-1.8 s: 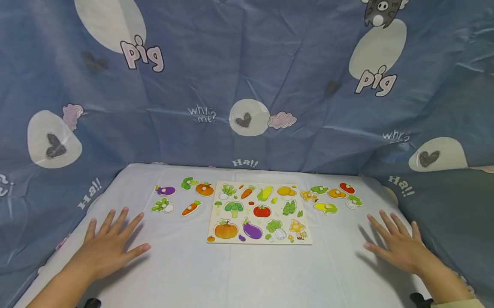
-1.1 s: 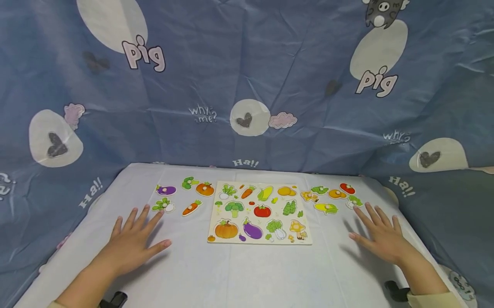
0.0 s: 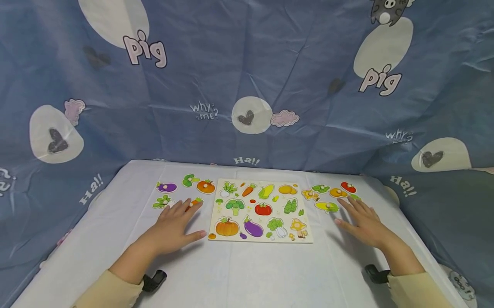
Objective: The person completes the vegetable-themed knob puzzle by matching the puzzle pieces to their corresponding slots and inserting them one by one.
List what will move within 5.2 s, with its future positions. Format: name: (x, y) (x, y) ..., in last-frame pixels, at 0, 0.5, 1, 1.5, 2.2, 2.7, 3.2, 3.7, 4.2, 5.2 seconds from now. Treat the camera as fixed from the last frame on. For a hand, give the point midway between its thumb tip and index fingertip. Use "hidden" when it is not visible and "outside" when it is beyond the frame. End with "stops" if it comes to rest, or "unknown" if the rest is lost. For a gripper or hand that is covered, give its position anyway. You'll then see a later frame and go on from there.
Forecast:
yellow corn puzzle piece: (327, 206) (327, 206) (327, 206) (327, 206) (326, 206) (325, 207) (328, 207) (330, 210) (326, 211) (299, 200)
left hand: (199, 218) (210, 220) (213, 223) stops
right hand: (331, 211) (324, 206) (322, 205) (319, 204) (320, 207) (320, 208) (323, 207) (323, 210) (318, 212) (293, 200)

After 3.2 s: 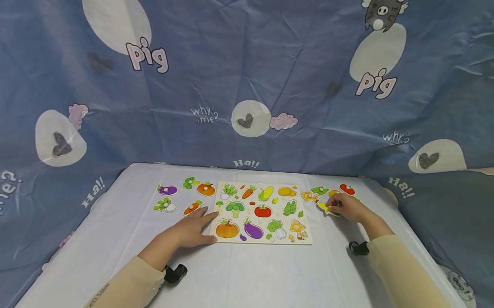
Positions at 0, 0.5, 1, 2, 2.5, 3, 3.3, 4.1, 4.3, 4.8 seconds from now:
yellow corn puzzle piece: (326, 209) (328, 211) (324, 212) (298, 201) (286, 199) (279, 197) (276, 196) (272, 197) stops
right hand: (322, 209) (322, 211) (317, 213) (292, 201) (281, 198) (273, 198) (271, 197) (268, 199) (268, 198) (265, 196)

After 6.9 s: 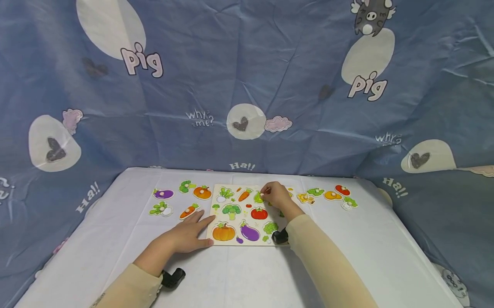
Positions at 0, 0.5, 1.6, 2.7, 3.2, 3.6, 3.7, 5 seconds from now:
right hand: (256, 196) (256, 196) (284, 194) (303, 195) (299, 198) (299, 198) (298, 199) (302, 203)

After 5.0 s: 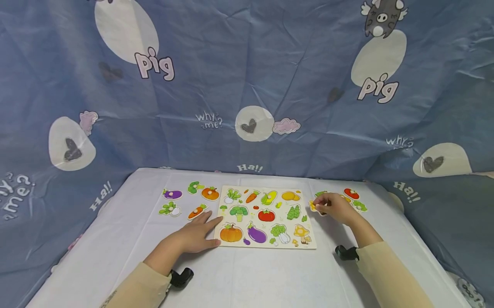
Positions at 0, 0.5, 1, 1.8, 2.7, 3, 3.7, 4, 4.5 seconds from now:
orange mushroom puzzle piece: (318, 207) (315, 217) (310, 225) (301, 232) stops
right hand: (310, 206) (308, 216) (304, 225) (295, 231) (294, 232) (294, 232) (297, 232) (302, 228) (312, 216)

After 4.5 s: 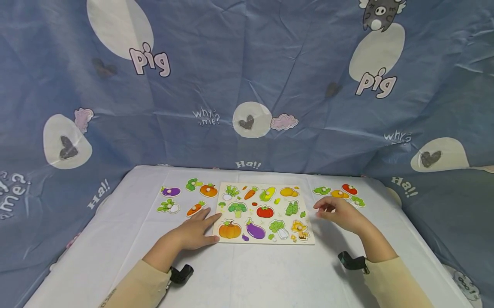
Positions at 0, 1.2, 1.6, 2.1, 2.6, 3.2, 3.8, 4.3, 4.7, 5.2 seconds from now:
green pea pod puzzle piece: (322, 191) (322, 191) (322, 191) (322, 190) (321, 191) (321, 193) (319, 196) (314, 199) (307, 201) (296, 205)
right hand: (310, 212) (319, 187) (320, 187) (319, 190) (317, 192) (316, 191) (313, 194) (308, 197) (302, 199) (291, 203)

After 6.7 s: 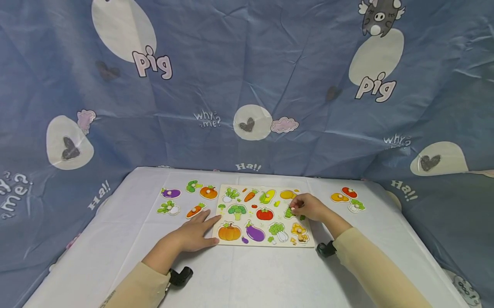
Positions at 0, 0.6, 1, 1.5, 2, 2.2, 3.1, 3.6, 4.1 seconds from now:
right hand: (286, 210) (286, 210) (290, 209) (299, 207) (313, 203) (318, 200) (333, 195) stops

